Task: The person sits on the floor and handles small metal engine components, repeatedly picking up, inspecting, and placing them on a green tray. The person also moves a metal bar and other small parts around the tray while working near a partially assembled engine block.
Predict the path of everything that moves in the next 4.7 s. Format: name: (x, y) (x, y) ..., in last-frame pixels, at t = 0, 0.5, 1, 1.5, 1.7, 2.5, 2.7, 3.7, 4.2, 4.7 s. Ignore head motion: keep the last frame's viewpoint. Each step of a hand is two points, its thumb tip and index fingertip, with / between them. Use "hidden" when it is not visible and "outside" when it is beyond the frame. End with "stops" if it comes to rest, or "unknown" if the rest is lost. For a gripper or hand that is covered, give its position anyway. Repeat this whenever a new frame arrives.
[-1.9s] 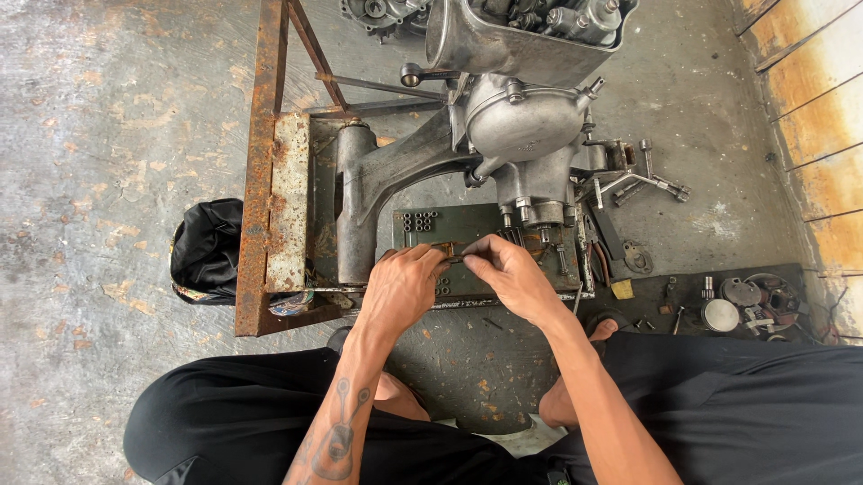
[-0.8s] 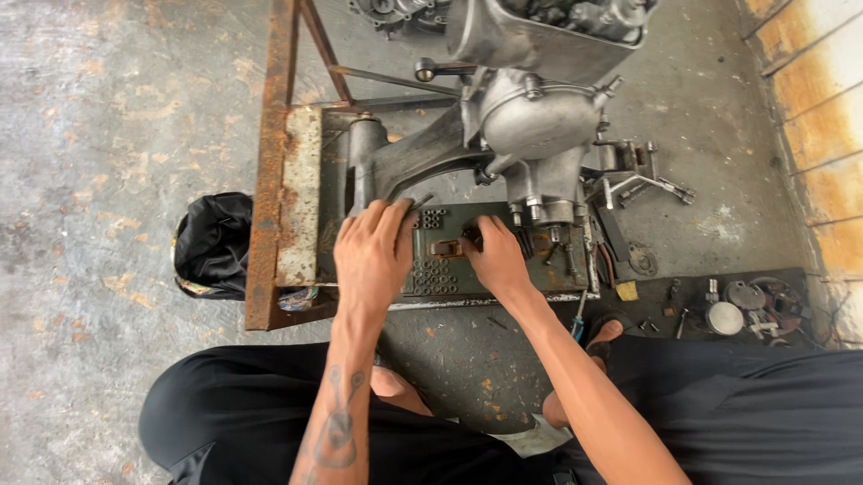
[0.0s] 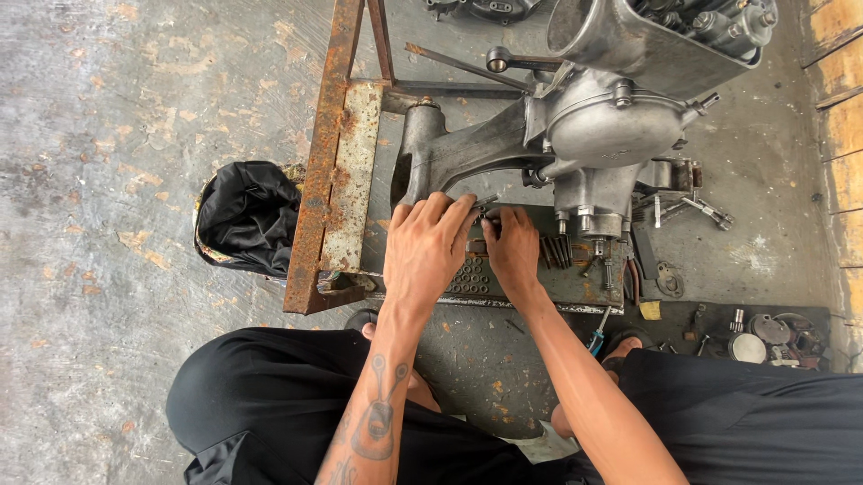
dark steel bolt: (484, 202) (516, 243) (523, 264) (511, 255) (504, 244) (500, 246) (501, 247) (499, 260) (494, 244) (495, 243)
left hand: (477, 211)/(473, 199) (512, 246)/(515, 236) (522, 267)/(529, 253) (503, 252)/(510, 244) (490, 241)/(498, 234) (488, 244)/(495, 238) (488, 245)/(495, 239) (501, 253)/(499, 249) (495, 242)/(495, 238) (495, 245)/(494, 239)
right hand: (486, 222)/(493, 218) (529, 246)/(508, 262) (540, 260)/(528, 270) (528, 263)/(521, 262) (508, 270)/(509, 266) (498, 275)/(498, 270) (494, 279)/(499, 277) (501, 268)/(496, 265) (499, 259)/(502, 262) (505, 266)/(500, 263)

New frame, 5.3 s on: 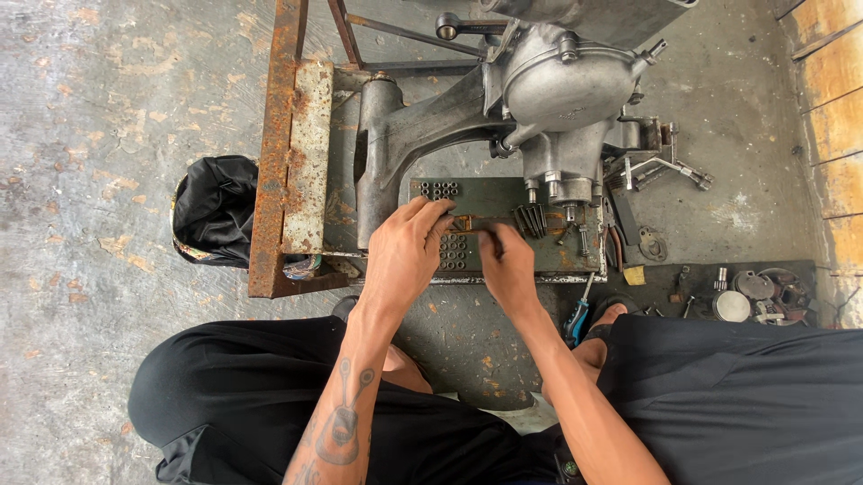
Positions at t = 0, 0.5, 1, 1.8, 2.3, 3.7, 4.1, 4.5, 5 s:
dark steel bolt: (450, 212) (458, 229) (455, 224) (474, 221) (488, 223) (474, 230) (481, 227) (476, 228) (496, 241)
left hand: (450, 214)/(454, 208) (457, 223)/(458, 215) (459, 230)/(458, 220) (479, 225)/(478, 219) (497, 227)/(494, 221) (483, 235)/(479, 235) (490, 231)/(482, 229) (477, 232)/(477, 227) (487, 238)/(494, 230)
right hand: (480, 236)/(476, 230) (454, 244)/(454, 232) (512, 230)/(522, 231) (560, 235)/(565, 244) (570, 245)/(576, 255) (568, 239)/(582, 251) (581, 243)/(592, 248) (575, 240)/(596, 245) (514, 233)/(494, 258)

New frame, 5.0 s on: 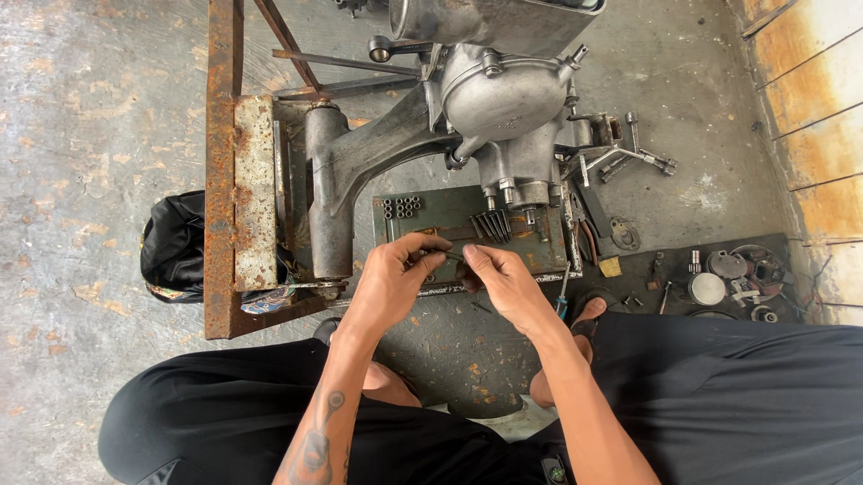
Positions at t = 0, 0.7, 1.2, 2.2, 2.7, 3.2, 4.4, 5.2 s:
dark steel bolt: (452, 255) (452, 264) (445, 250) (450, 255) (449, 248) (431, 253) (446, 269) (446, 271)
left hand: (440, 254)/(448, 245) (438, 263)/(436, 277) (431, 249)/(436, 259) (446, 255)/(448, 250) (448, 259)/(446, 246) (441, 255)/(439, 259) (440, 271)/(437, 277) (438, 274)/(436, 284)
right hand: (469, 245)/(453, 271) (470, 252)/(481, 288) (464, 248)/(453, 253) (470, 241)/(452, 259) (471, 246)/(462, 252) (462, 253)/(452, 266) (461, 254)/(459, 270) (455, 261)/(454, 277)

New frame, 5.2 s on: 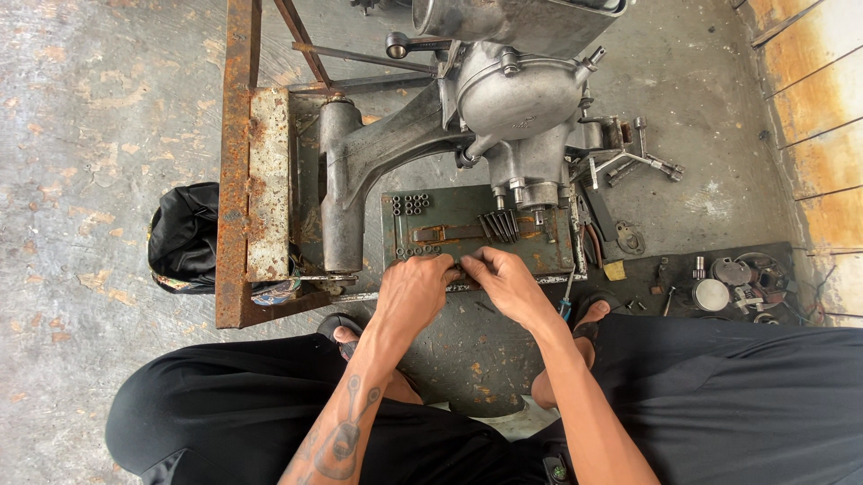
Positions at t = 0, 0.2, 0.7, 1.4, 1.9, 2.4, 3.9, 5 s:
small steel hex nut: hidden hidden hidden (464, 265) (463, 267) (462, 267) (459, 264) (435, 194)
left hand: (448, 271)/(445, 280) (449, 270)/(444, 281) (446, 271)/(448, 279) (444, 269)/(445, 278) (447, 271)/(444, 282) (446, 273)/(444, 282) (443, 271)/(443, 282) (430, 273)/(425, 277)
right hand: (465, 259)/(463, 275) (455, 261)/(454, 265) (461, 262)/(461, 272) (457, 266)/(454, 258) (457, 267)/(457, 260) (456, 263)/(455, 263) (460, 263)/(457, 260) (436, 197)/(438, 187)

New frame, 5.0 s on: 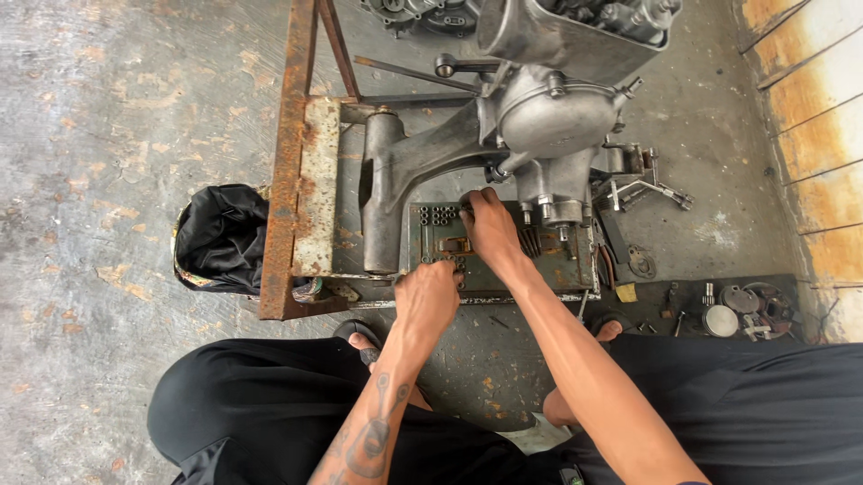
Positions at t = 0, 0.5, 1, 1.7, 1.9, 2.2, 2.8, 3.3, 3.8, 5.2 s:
left hand: (459, 281)/(452, 285) (438, 283)/(446, 283) (452, 276)/(457, 275) (463, 265)/(459, 274) (464, 266)/(458, 275) (462, 273)/(460, 279) (459, 262)/(459, 277) (459, 264)/(458, 279) stops
right hand: (465, 209)/(467, 200) (460, 217)/(464, 204) (459, 260)/(464, 286) (476, 260)/(475, 282) (479, 269)/(473, 259) (475, 259)/(474, 279) (469, 271)/(470, 261) (470, 263)/(466, 257) (475, 264)/(471, 277) (472, 261)/(476, 283)

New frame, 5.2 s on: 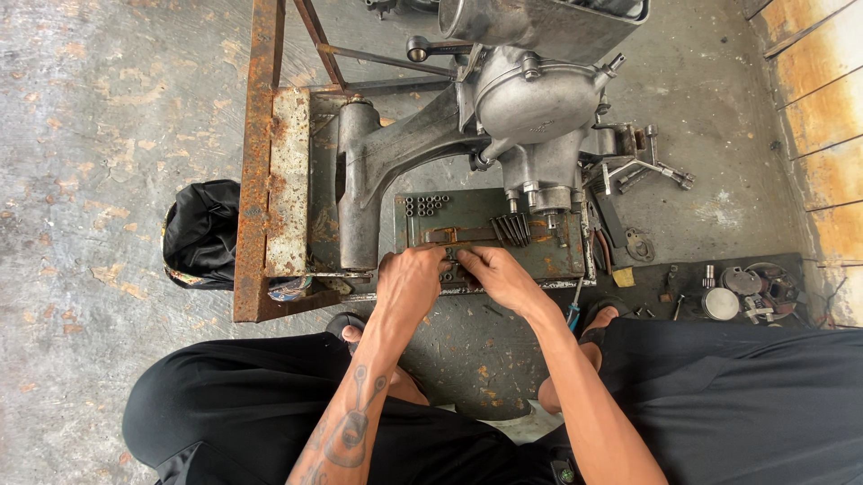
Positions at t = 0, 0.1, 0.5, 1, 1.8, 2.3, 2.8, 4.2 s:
right hand: (455, 252)/(460, 274) (457, 260)/(459, 270) (457, 253)/(457, 271) (458, 254)/(464, 270) (453, 259)/(454, 256) (459, 248)/(464, 264) (464, 248)/(466, 261) (460, 246)/(455, 256)

